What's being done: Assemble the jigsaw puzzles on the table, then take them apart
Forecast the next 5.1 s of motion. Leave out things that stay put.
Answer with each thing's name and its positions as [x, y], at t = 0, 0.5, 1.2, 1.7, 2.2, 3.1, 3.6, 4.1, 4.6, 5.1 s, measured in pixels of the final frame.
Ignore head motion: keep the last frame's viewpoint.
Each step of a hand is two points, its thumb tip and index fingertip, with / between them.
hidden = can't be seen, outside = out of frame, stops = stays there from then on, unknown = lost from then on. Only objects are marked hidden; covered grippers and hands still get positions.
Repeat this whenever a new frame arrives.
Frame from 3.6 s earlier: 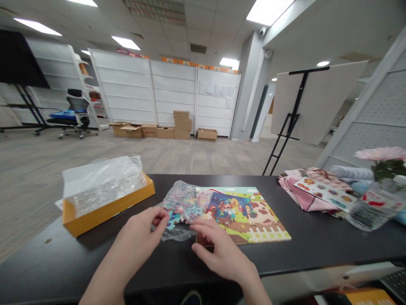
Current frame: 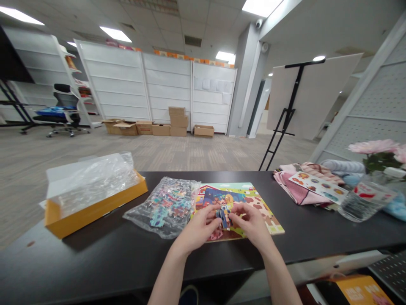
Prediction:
dark blue jigsaw puzzle: [224, 202] [223, 201] [223, 203] [223, 203] [223, 204] [223, 206] [221, 205] [221, 206] [224, 211] [226, 214]
left hand: [223, 220]/[225, 209] [221, 223]/[223, 211] [206, 213]/[214, 204] [207, 214]/[216, 213] [216, 214]/[218, 217] [216, 216]/[218, 211] [217, 214]/[221, 209] [211, 214]/[217, 206] [206, 213]/[215, 204] [209, 214]/[215, 202]
right hand: [228, 213]/[231, 215] [222, 216]/[221, 213] [240, 212]/[238, 205] [240, 210]/[239, 206] [241, 211]/[240, 209] [251, 211]/[253, 207] [224, 216]/[224, 212] [236, 211]/[233, 205] [244, 219]/[243, 214] [248, 221]/[250, 212]

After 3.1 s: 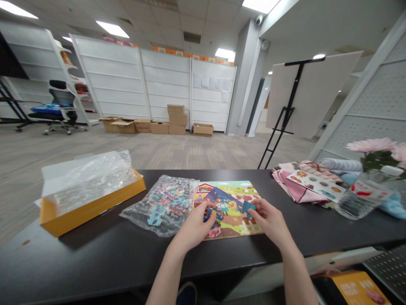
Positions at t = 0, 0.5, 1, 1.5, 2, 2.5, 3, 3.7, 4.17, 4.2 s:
dark blue jigsaw puzzle: [222, 204] [220, 203] [220, 204] [223, 209] [225, 212] [220, 211] stops
left hand: [215, 214]/[216, 209] [216, 212]/[220, 207] [210, 212]/[216, 204] [205, 211]/[214, 202] [208, 212]/[214, 200] [209, 211]/[215, 199] unknown
right hand: [249, 209]/[252, 206] [223, 214]/[223, 210] [235, 210]/[232, 204] [243, 217]/[241, 212] [247, 219]/[249, 210] [247, 203]/[251, 200] [229, 209]/[228, 205] [233, 214]/[239, 211] [232, 204]/[236, 204] [230, 205]/[234, 205]

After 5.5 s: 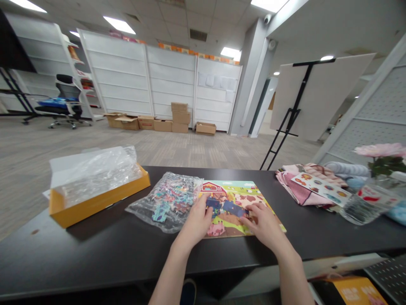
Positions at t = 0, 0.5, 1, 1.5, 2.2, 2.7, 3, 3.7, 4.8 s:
dark blue jigsaw puzzle: [225, 207] [224, 206] [220, 210] [220, 205] [216, 207] [142, 209] [159, 221] hidden hidden
left hand: [210, 207]/[213, 195] [212, 207]/[214, 199] [221, 209]/[222, 201] [211, 204]/[214, 195] [215, 207]/[219, 196] [145, 209]/[148, 197] [159, 218]/[169, 207] [178, 206]/[182, 203] [155, 213]/[158, 217]
right hand: [244, 215]/[244, 212] [244, 207]/[246, 206] [227, 209]/[227, 208] [233, 212]/[236, 208] [226, 207]/[226, 208] [182, 232]/[177, 232] [182, 224]/[174, 207] [189, 230]/[180, 207] [172, 248]/[177, 243]

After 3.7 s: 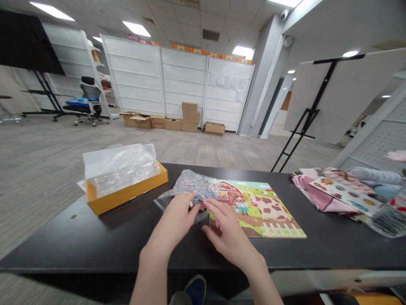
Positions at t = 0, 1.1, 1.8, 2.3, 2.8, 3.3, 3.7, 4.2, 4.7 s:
clear bag of colorful puzzle pieces: [190, 191] [190, 198] [217, 195] [309, 192] [326, 198] [331, 204] stops
left hand: [197, 202]/[200, 200] [181, 207]/[182, 211] [219, 244]/[227, 242] [202, 219]/[207, 219] [186, 215]/[194, 213] [136, 194]/[140, 191] [107, 182]/[101, 176] [118, 179]/[92, 177] [118, 177]/[100, 169]
right hand: [208, 226]/[201, 203] [196, 241]/[197, 238] [228, 188]/[232, 200] [310, 164]/[309, 171] [345, 173]/[349, 183] [312, 174]/[313, 169] [266, 204]/[262, 200] [265, 207]/[262, 205] [264, 209]/[259, 207]

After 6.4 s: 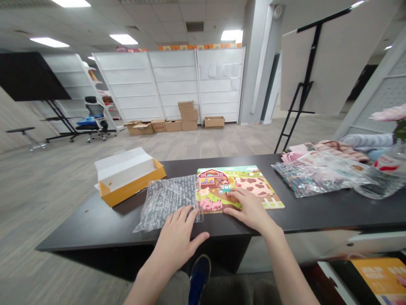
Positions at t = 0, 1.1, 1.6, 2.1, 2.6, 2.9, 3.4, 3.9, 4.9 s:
farm scene jigsaw puzzle: [237, 187] [239, 187] [242, 188] [246, 189] stops
left hand: [206, 232]/[201, 212] [217, 209]/[217, 198] [216, 210]/[217, 201] [221, 211]/[222, 204] [221, 209]/[222, 203] [220, 203]/[222, 202] [219, 208]/[221, 201] [220, 208]/[221, 201] [221, 212]/[221, 203]
right hand: [225, 209]/[227, 198] [230, 206]/[231, 197] [235, 208]/[235, 199] [241, 206]/[241, 198] [232, 208]/[231, 200] [231, 209]/[230, 201] [232, 203]/[229, 201] [235, 197]/[235, 200] [239, 193]/[240, 194]

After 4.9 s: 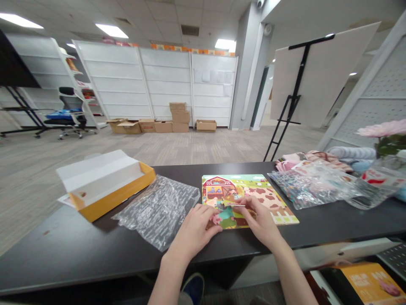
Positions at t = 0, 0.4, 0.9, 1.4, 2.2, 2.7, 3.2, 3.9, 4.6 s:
left hand: [220, 229]/[220, 217] [223, 227]/[221, 215] [221, 224]/[221, 215] [218, 220]/[221, 215] [215, 214]/[219, 212] [217, 220]/[226, 212] [216, 220]/[226, 211] [219, 219]/[228, 215] [220, 229]/[219, 218]

